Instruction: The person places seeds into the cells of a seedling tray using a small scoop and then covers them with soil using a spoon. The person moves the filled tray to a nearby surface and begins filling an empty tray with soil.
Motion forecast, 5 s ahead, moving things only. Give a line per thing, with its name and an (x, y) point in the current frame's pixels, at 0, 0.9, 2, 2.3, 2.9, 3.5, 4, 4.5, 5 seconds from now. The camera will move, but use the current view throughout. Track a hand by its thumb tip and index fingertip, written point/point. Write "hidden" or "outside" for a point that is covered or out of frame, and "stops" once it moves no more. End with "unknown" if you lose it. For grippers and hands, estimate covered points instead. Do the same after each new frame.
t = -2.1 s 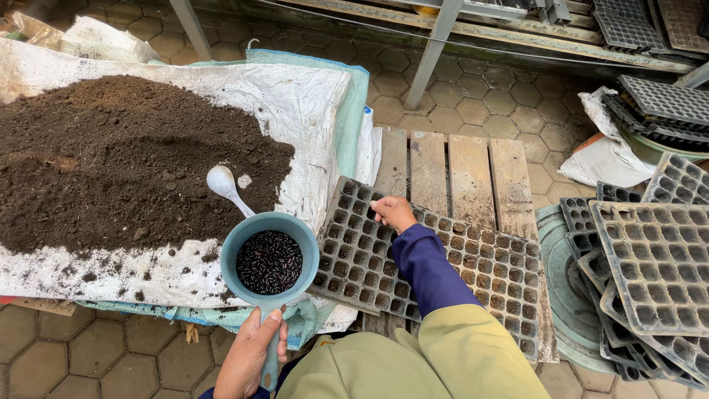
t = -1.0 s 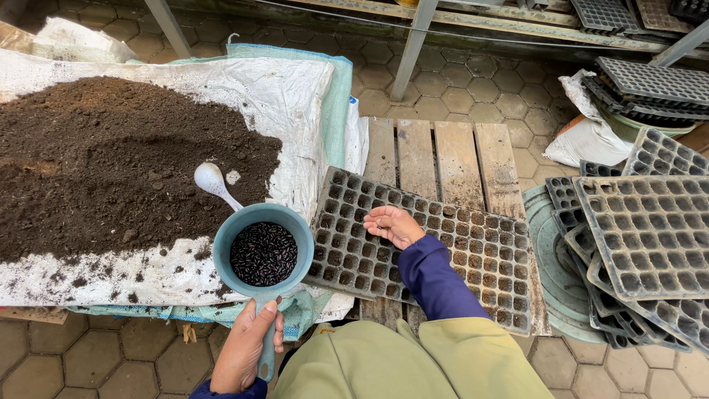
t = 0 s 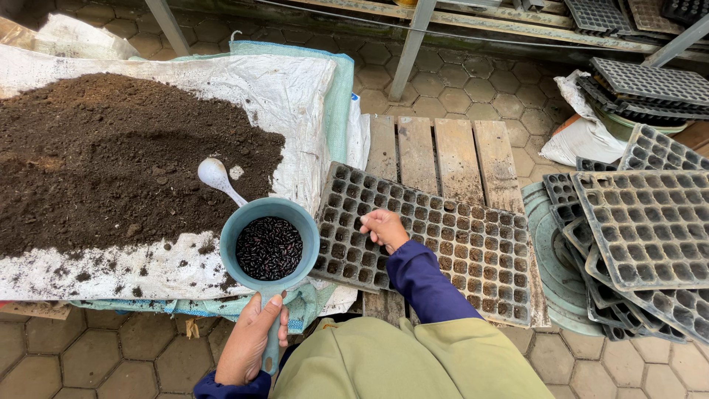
teal handled scoop of dark seeds: (269, 249) (268, 256) (286, 251) (291, 249) (321, 252) (345, 256) (305, 248) (272, 249) (260, 251)
left hand: (277, 296)/(285, 300) (275, 305)/(283, 309) (288, 300)/(297, 302) (292, 298)/(301, 300) (319, 302)/(319, 306) (338, 306)/(336, 313) (304, 298)/(307, 305) (277, 299)/(287, 300) (268, 302)/(278, 304)
right hand: (365, 219)/(363, 220) (356, 252)/(350, 251) (364, 271)/(361, 268) (363, 279)/(361, 274) (344, 259)/(338, 252) (341, 246)/(333, 246) (387, 228)/(381, 224) (365, 260)/(366, 262) (387, 239)/(383, 236)

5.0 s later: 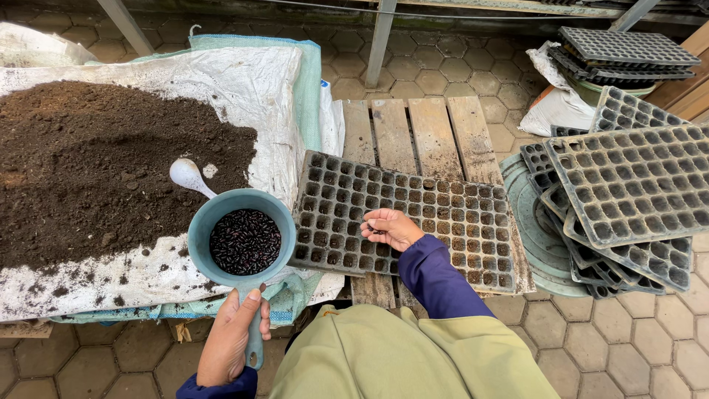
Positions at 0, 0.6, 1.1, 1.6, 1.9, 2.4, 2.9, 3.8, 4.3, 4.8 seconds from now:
right hand: (372, 220)/(367, 218) (369, 223)/(364, 223) (371, 214)/(366, 207) (364, 207)/(364, 204) (356, 212)/(357, 211) (369, 195)/(369, 199) (376, 190)/(370, 185) (357, 177)/(353, 176) (366, 170)/(363, 169) (363, 173)/(358, 169)

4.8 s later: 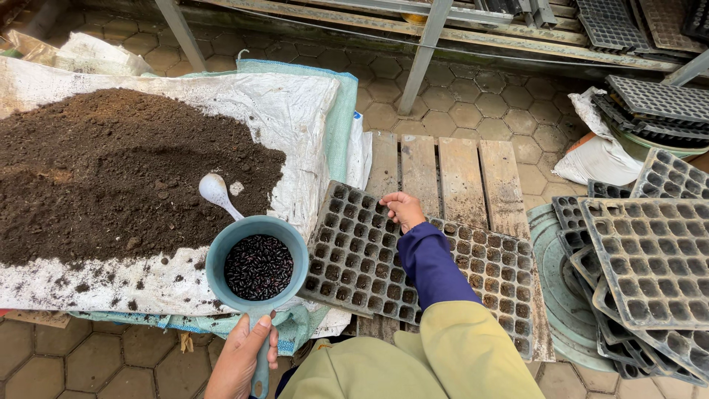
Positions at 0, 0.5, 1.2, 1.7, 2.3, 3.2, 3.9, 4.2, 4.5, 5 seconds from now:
teal handled scoop of dark seeds: (257, 267) (271, 261) (283, 260) (299, 260) (347, 278) (314, 268) (286, 265) (285, 265) (279, 265) (278, 265)
left hand: (267, 315)/(276, 315) (277, 310)/(288, 311) (287, 308)/(296, 311) (299, 308)/(304, 314) (337, 326)/(336, 332) (308, 318)/(314, 322) (285, 314)/(295, 316) (285, 315)/(296, 316) (280, 316)/(290, 318) (278, 317)/(288, 319)
right hand: (389, 204)/(384, 199) (412, 210)/(409, 199) (398, 205)/(397, 200) (397, 214)/(395, 211) (344, 298)/(336, 294) (406, 231)/(400, 226) (397, 242)/(396, 240) (392, 245)/(389, 241) (398, 244)/(396, 245) (399, 264)/(392, 261)

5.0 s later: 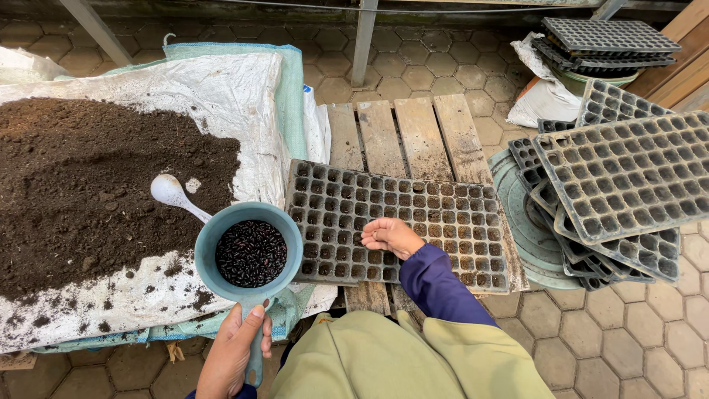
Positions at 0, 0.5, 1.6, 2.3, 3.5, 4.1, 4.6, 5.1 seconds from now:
teal handled scoop of dark seeds: (248, 255) (254, 253) (266, 250) (289, 245) (309, 258) (269, 255) (263, 256) (256, 258)
left hand: (259, 306)/(270, 307) (263, 305)/(274, 306) (273, 302)/(282, 306) (292, 296)/(296, 304) (306, 307)/(304, 320) (275, 305)/(283, 307) (271, 306)/(280, 307) (267, 309)/(275, 310)
right hand: (373, 233)/(367, 231) (363, 249)/(356, 247) (363, 269)/(354, 264) (386, 264)/(372, 261) (398, 230)/(392, 227) (379, 251)/(376, 248) (378, 234)/(376, 231) (382, 234)/(378, 232)

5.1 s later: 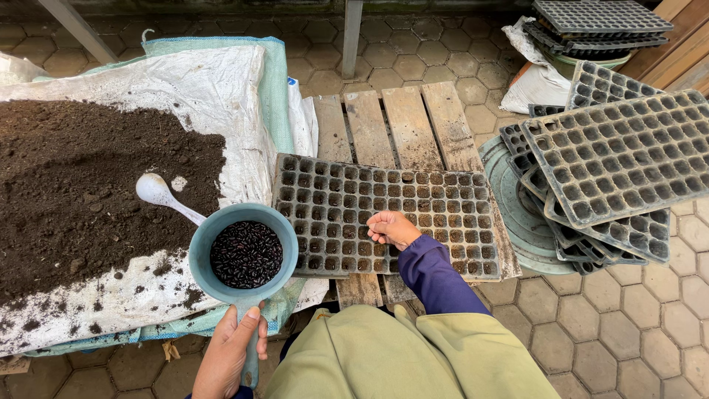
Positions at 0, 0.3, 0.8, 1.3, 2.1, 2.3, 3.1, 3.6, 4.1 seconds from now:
teal handled scoop of dark seeds: (243, 256) (244, 256) (241, 256) (237, 257) (226, 261) (228, 262) (228, 259) (233, 252) (240, 250)
right hand: (373, 227)/(369, 225) (368, 230)/(367, 230) (377, 213)/(373, 216) (367, 211)/(364, 213) (373, 192)/(366, 187) (368, 188)/(363, 182) (362, 173)/(361, 171) (391, 172)/(387, 166) (384, 169)/(381, 166)

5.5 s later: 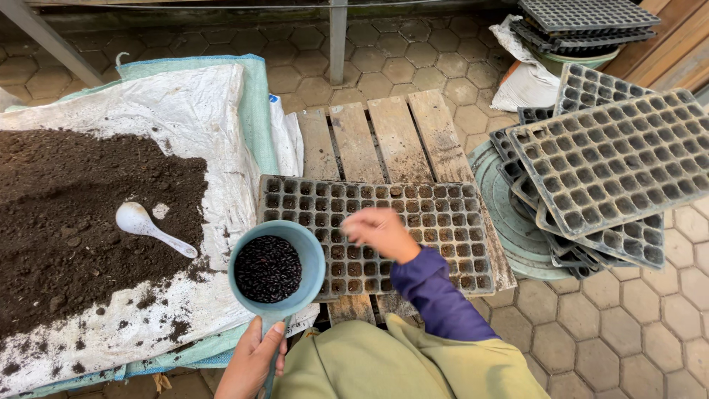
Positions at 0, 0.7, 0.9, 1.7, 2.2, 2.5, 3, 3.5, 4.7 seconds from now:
teal handled scoop of dark seeds: (277, 272) (318, 285) (305, 282) (246, 274) (242, 276) (244, 279) (260, 278) (316, 249) (356, 244)
left hand: (280, 324)/(279, 333) (312, 336)/(306, 345) (300, 335)/(300, 341) (251, 328)/(261, 326) (248, 331)/(258, 327) (248, 334)/(259, 330) (259, 334)/(262, 343) (309, 296)/(312, 303) (346, 288)/(345, 295)
right hand: (350, 231)/(344, 226) (310, 289)/(305, 284) (354, 250)/(347, 248) (371, 248)/(370, 248) (374, 259)/(371, 259) (375, 260)/(371, 258) (376, 273)/(376, 274) (400, 272)/(399, 274) (415, 233)/(413, 228)

